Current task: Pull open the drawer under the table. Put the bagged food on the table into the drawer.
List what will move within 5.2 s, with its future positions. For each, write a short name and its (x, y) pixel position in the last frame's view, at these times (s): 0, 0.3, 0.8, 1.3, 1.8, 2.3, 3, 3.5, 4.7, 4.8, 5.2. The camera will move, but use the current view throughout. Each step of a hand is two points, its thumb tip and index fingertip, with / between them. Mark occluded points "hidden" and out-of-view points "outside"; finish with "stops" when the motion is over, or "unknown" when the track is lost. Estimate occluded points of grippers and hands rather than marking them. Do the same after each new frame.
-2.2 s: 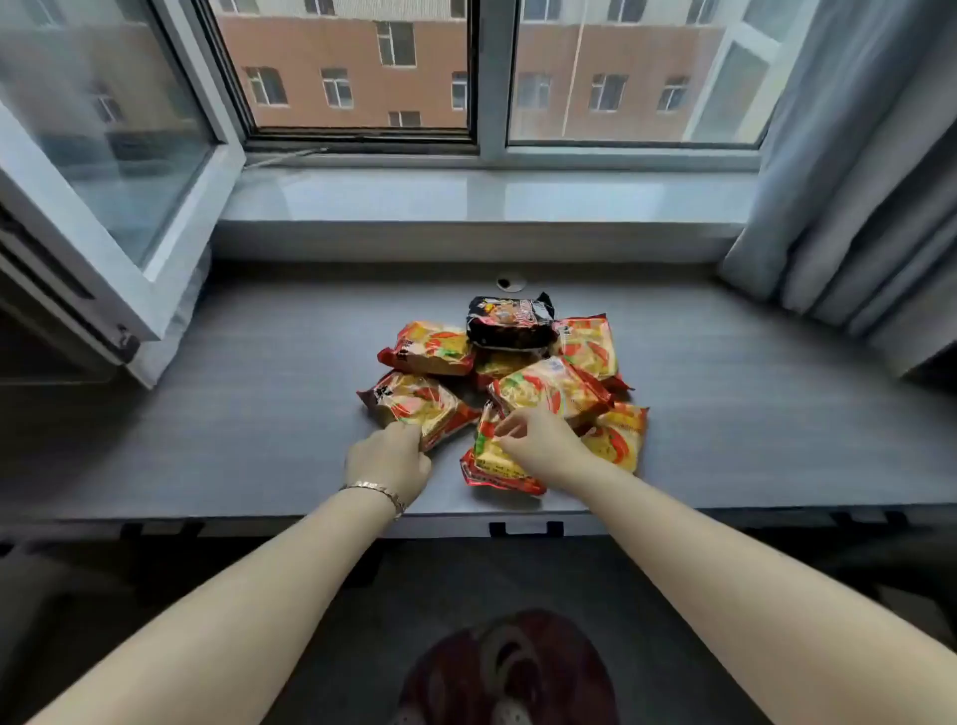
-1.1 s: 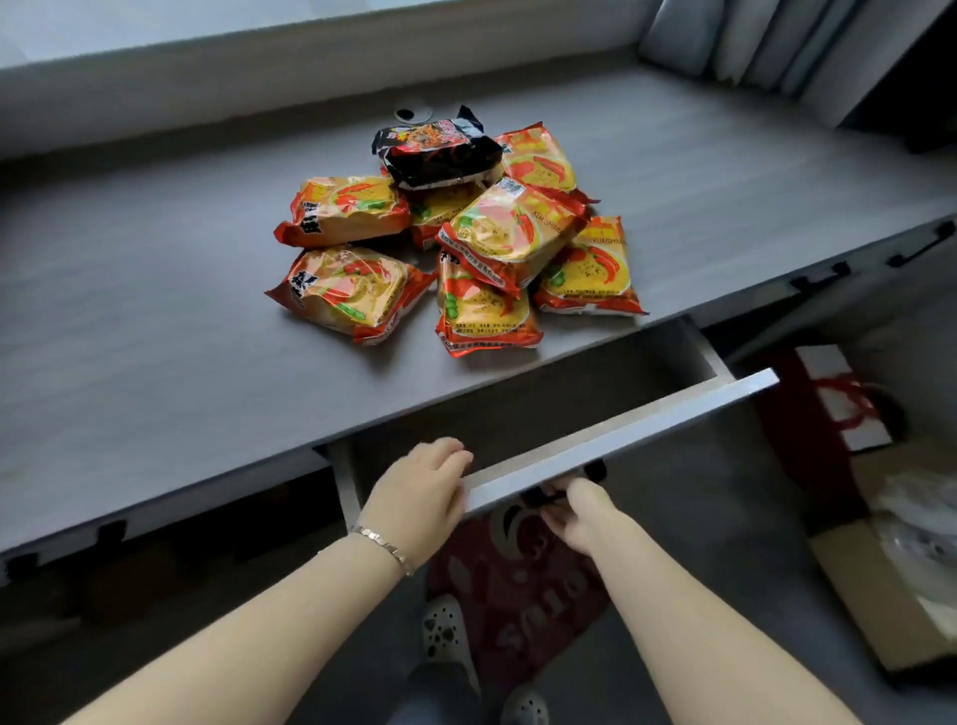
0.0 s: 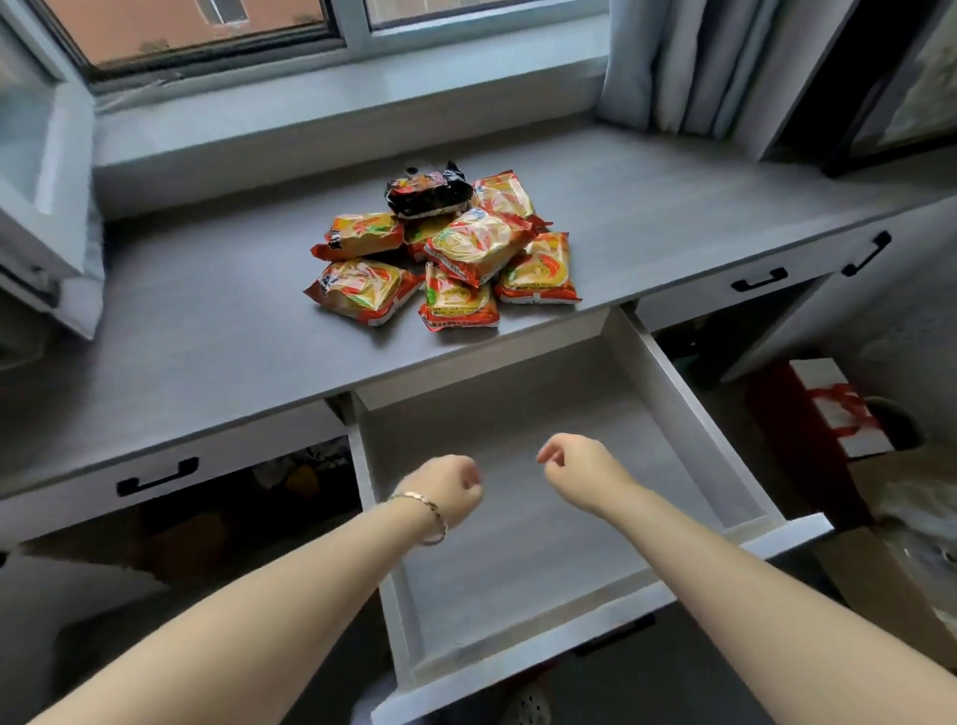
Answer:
yellow and red noodle packet: (363, 290) (363, 290) (372, 292) (410, 350) (440, 459) (430, 473) stops
yellow and red noodle packet: (458, 299) (458, 299) (452, 282) (487, 381) (521, 496) (501, 516) stops
yellow and red noodle packet: (360, 235) (360, 235) (360, 235) (360, 235) (360, 235) (360, 235) (375, 255) (463, 375) (447, 450) stops
yellow and red noodle packet: (478, 244) (478, 244) (478, 244) (478, 244) (478, 244) (478, 244) (482, 237) (537, 459) (522, 468) stops
yellow and red noodle packet: (428, 233) (428, 233) (428, 233) (428, 233) (428, 233) (428, 233) (428, 233) (428, 233) (447, 233) stops
yellow and red noodle packet: (538, 269) (538, 269) (538, 269) (538, 269) (538, 269) (538, 269) (538, 269) (538, 269) (538, 258) (537, 257) (511, 269)
left hand: (477, 482)/(480, 483) (391, 303)/(384, 280) (401, 305)/(367, 254) (417, 365)/(429, 313) (440, 494)/(458, 434) (418, 271)/(423, 269) (386, 275)/(400, 228) (458, 422)/(504, 352) (439, 256)/(439, 232) (431, 249)/(431, 227) (387, 267)/(404, 256)
right hand: (556, 460)/(537, 459) (480, 336)/(477, 331) (421, 301)/(471, 269) (447, 392)/(497, 372) (485, 495)/(551, 495) (478, 290)/(486, 287) (436, 250)/(517, 227) (489, 458)/(579, 457) (504, 278)/(564, 263) (507, 278)/(566, 267) (486, 287)/(544, 286)

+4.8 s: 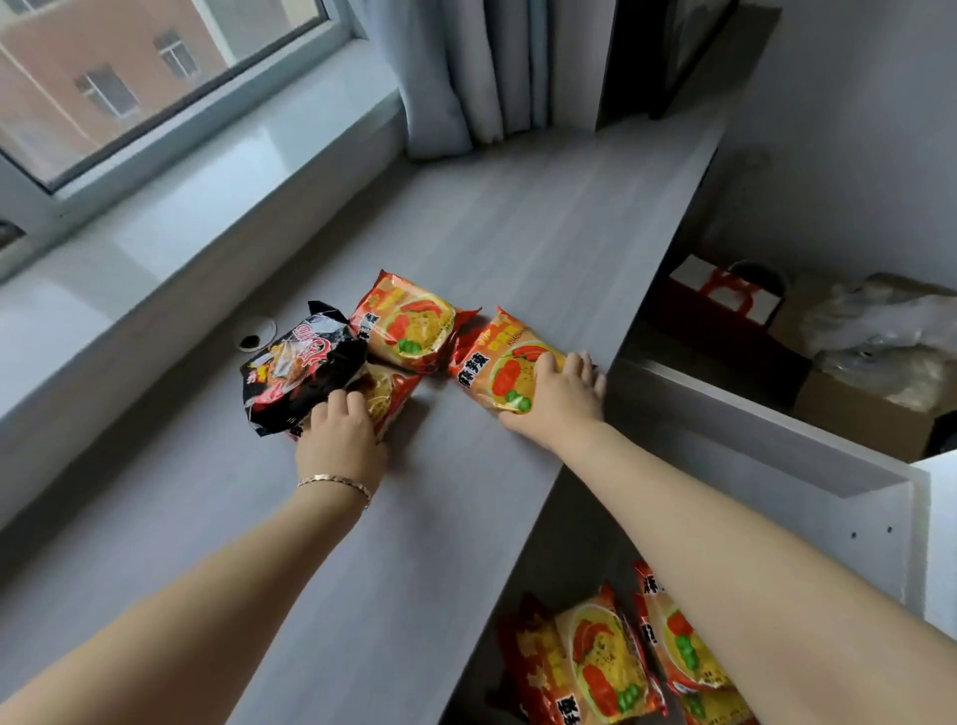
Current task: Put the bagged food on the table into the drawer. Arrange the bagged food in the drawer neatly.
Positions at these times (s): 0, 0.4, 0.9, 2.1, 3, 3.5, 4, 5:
black noodle packet: (304, 369) (304, 369) (304, 369) (304, 369) (402, 380) (628, 582) (755, 638) (779, 656)
yellow and red noodle packet: (586, 661) (586, 661) (586, 661) (586, 661) (586, 661) (586, 661) (594, 665) (580, 624)
yellow and red noodle packet: (366, 399) (352, 399) (530, 466) (595, 568) stops
yellow and red noodle packet: (511, 366) (522, 412) (689, 563) (652, 453) stops
yellow and red noodle packet: (408, 321) (408, 321) (408, 321) (408, 321) (600, 412) (684, 513) (681, 531) (681, 531)
left hand: (376, 442)/(353, 413) (335, 507)/(345, 475) (500, 468)/(510, 450) (354, 412)/(323, 361) (423, 452)/(409, 360) (636, 696)/(624, 552) (608, 692)/(526, 580) (593, 653)/(541, 585)
right hand: (498, 414)/(546, 355) (510, 460)/(565, 405) (661, 601)/(738, 575) (475, 380)/(495, 356) (572, 462)/(638, 413) (689, 532)/(687, 527) (801, 624)/(793, 650) (589, 665)/(591, 588)

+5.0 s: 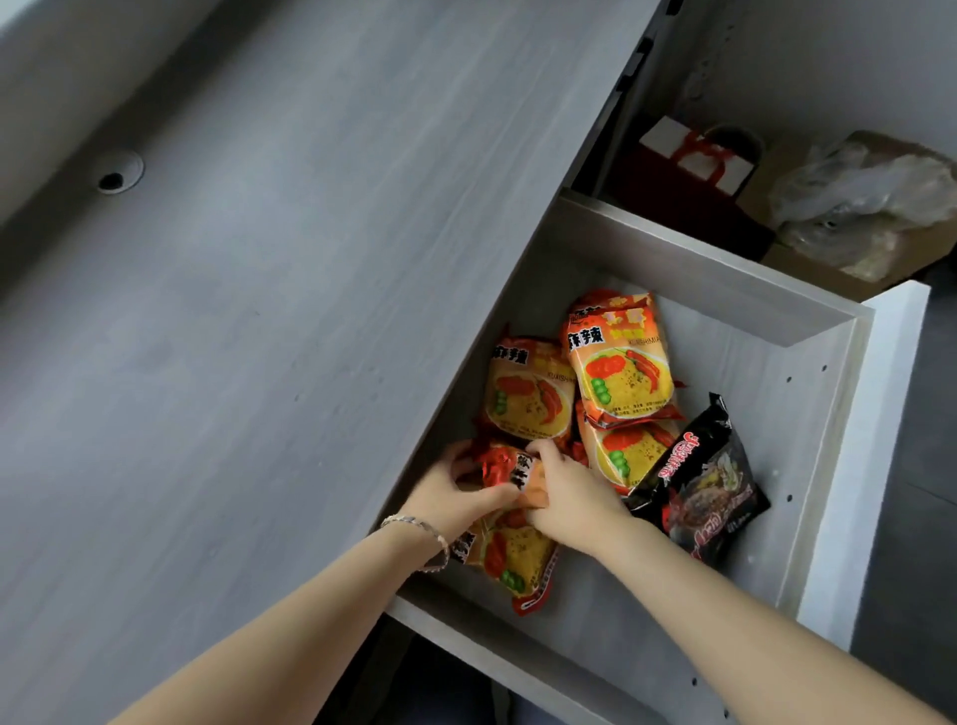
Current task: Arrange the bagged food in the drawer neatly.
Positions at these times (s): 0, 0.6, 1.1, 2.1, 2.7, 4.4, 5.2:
yellow and red noodle packet: (511, 556) (451, 538) (437, 573) hidden hidden hidden hidden
yellow and red noodle packet: (516, 474) (539, 462) (459, 502) (460, 545) (459, 547) (462, 557) (462, 557)
yellow and red noodle packet: (529, 389) (529, 389) (529, 389) (514, 387) (491, 418) hidden hidden
yellow and red noodle packet: (619, 360) (619, 360) (619, 360) (619, 360) (619, 360) (481, 443) (497, 439)
left hand: (521, 493)/(476, 440) (457, 523)/(463, 472) (417, 552)/(396, 495) (428, 538)/(468, 475) (428, 541)/(465, 471) (457, 551)/(462, 461) (510, 471)/(516, 412)
right hand: (520, 507)/(527, 440) (547, 488)/(555, 435) (437, 520)/(453, 495) (525, 431)/(527, 383) (468, 437)/(545, 391) (486, 430)/(521, 385) (586, 429)/(644, 386)

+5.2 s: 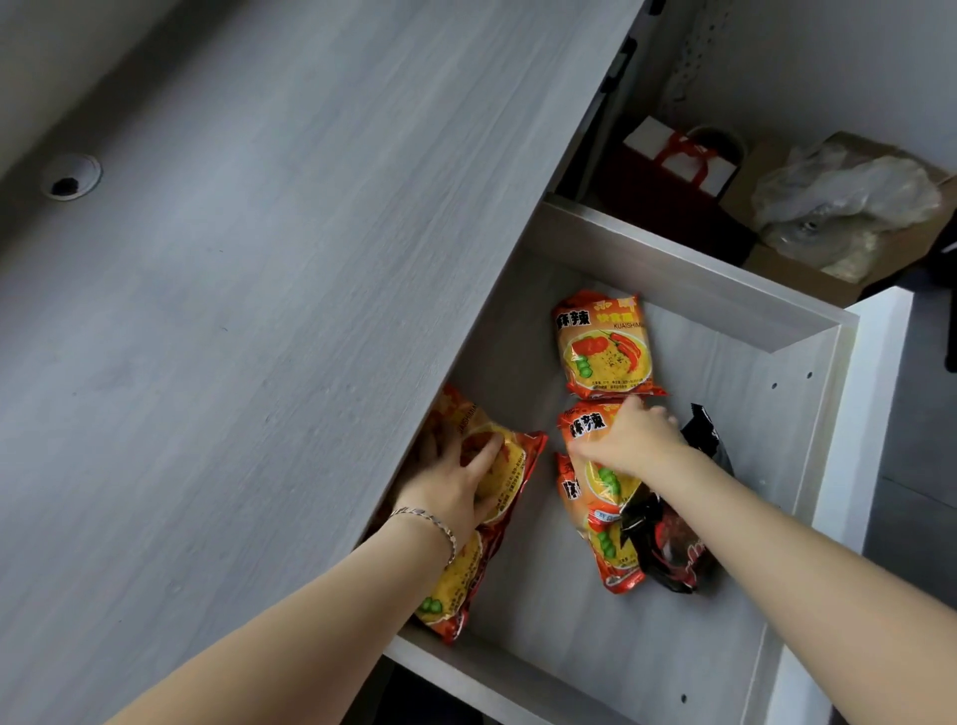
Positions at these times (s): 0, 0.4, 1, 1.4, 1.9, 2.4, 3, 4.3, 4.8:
yellow and red noodle packet: (606, 538) (606, 538) (606, 538) (606, 538) (606, 538) (606, 538) (606, 538) (575, 313) (558, 308)
yellow and red noodle packet: (606, 456) (553, 438) (498, 379) (506, 375) (512, 374) hidden hidden hidden hidden
yellow and red noodle packet: (604, 347) (604, 347) (604, 347) (596, 334) (593, 330) (507, 374) stops
left hand: (496, 488)/(501, 425) (491, 495)/(492, 432) (490, 496)/(493, 434) (519, 434)/(523, 384) (518, 435)/(516, 393) (480, 517)/(458, 454) (477, 445)/(510, 379) (494, 441)/(517, 380) unknown
right hand: (573, 442)/(632, 396) (518, 442)/(554, 387) (505, 379)/(527, 333) (556, 340)/(565, 329) (575, 340)/(615, 346) (508, 366)/(517, 361) (552, 360)/(585, 343) (563, 292)/(569, 275) (576, 313)/(616, 290)

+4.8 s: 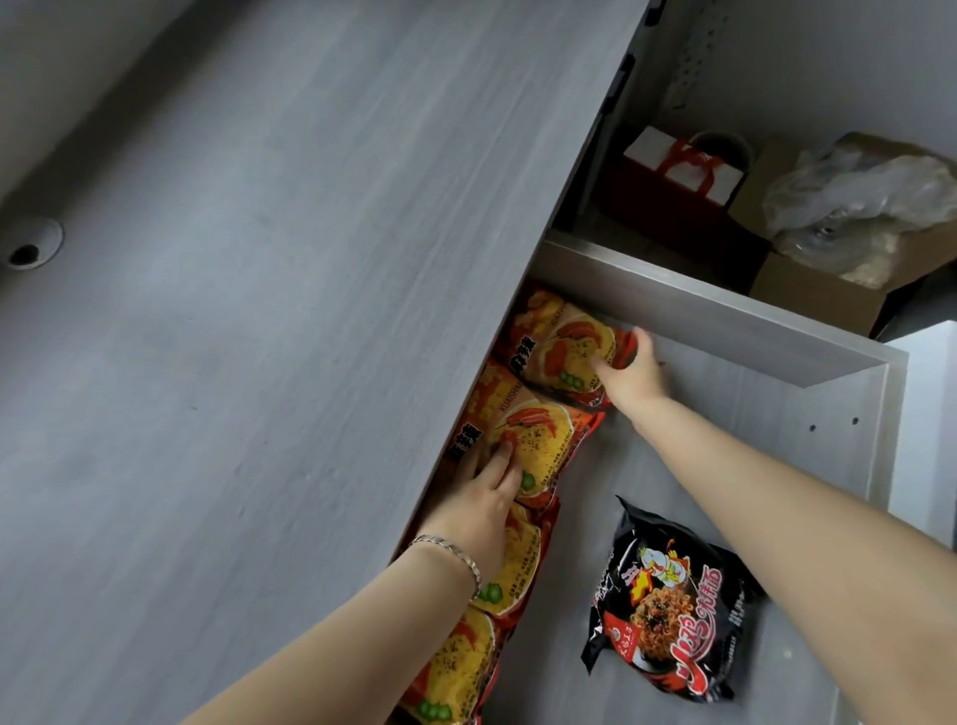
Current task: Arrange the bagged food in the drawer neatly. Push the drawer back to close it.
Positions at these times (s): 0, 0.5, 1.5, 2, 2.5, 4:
gray wooden drawer: (650, 516) (650, 516) (650, 516) (650, 516) (599, 544) hidden
black noodle packet: (670, 605) (670, 605) outside (558, 684) (558, 684) hidden
yellow and red noodle packet: (565, 351) (545, 351) (545, 351) (545, 351) (545, 351) hidden
right hand: (585, 355)/(627, 326) (602, 406)/(586, 372) (570, 683)/(593, 616) (640, 629)/(610, 594) (900, 505)/(907, 459) (470, 386)/(462, 353)

